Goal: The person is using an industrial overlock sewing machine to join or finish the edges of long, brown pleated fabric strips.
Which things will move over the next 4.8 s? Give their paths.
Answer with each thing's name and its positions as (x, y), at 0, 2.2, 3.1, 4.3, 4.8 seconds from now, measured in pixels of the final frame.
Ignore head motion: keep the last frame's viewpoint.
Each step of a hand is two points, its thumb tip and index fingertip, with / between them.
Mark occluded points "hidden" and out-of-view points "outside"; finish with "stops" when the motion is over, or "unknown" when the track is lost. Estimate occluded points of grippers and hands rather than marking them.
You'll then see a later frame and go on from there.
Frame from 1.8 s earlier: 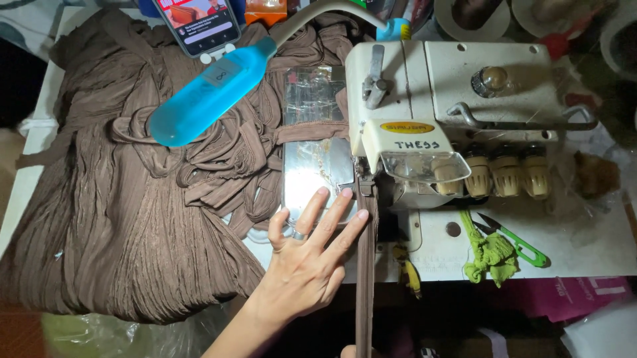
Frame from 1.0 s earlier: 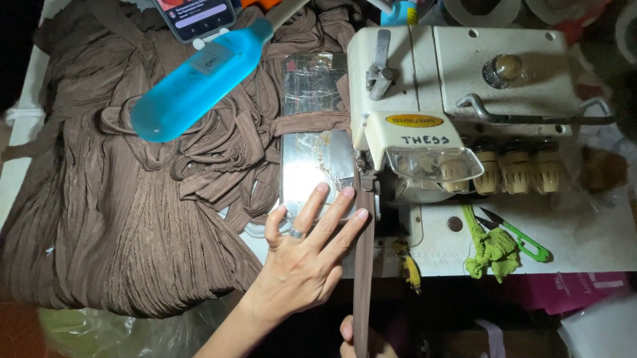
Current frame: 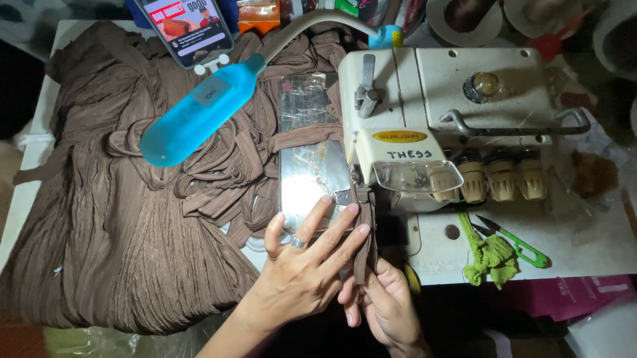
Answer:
brown pleated fabric strip: (363, 214) (313, 129) stops
left hand: (351, 271)/(363, 225) (195, 252)/(176, 248) (132, 225)/(130, 232) outside (281, 338)/(345, 348)
right hand: (362, 267)/(350, 281) (305, 325)/(296, 335) (287, 321)/(279, 306) unknown

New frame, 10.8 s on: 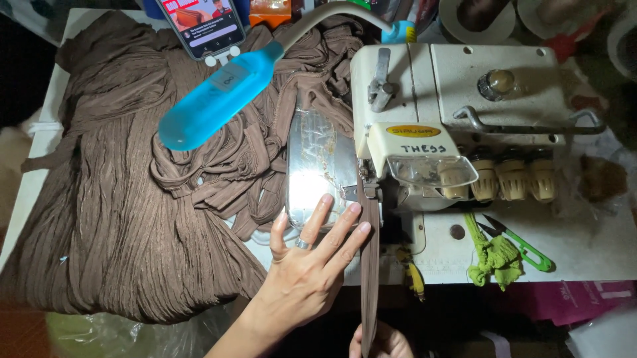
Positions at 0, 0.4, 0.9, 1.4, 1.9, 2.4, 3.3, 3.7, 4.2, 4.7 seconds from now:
brown pleated fabric strip: (369, 254) (371, 248) (371, 233) (371, 221) (370, 210) (372, 217) (369, 206) (345, 148) (337, 121) (313, 157)
left hand: (331, 258)/(366, 223) (334, 259)/(368, 223) (355, 268)/(371, 227) (344, 260)/(365, 222) (345, 253)/(372, 230) (353, 281)/(380, 270) (338, 241)/(362, 220) (374, 250)/(383, 203) (330, 140)/(318, 99) (126, 172)/(87, 146)
right hand: (361, 343)/(353, 336) (359, 327)/(361, 312) (361, 302)/(359, 281) (378, 270)/(371, 265) (363, 275)/(360, 262) (375, 280)/(376, 272) (372, 233)/(367, 253) (385, 245)/(389, 272) (383, 272)/(375, 286) (362, 292)/(354, 304)

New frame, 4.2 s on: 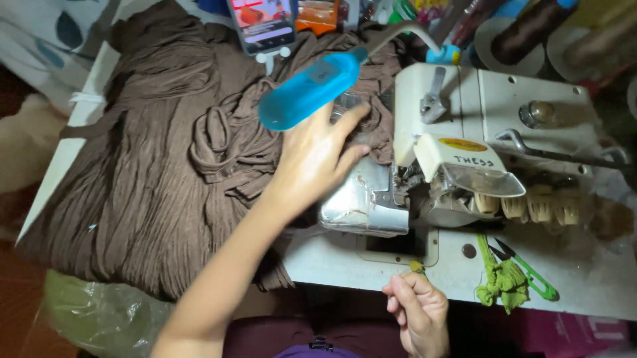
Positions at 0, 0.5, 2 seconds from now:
brown pleated fabric strip: (376, 129) (348, 161) (348, 161)
large bundle of brown pleated fabric strips: (144, 174) (144, 174) (156, 222)
left hand: (366, 147)/(362, 107) (170, 151)/(140, 121) (164, 317)/(159, 284)
right hand: (396, 281)/(387, 293) (374, 297)/(364, 308) (137, 323)/(200, 222)

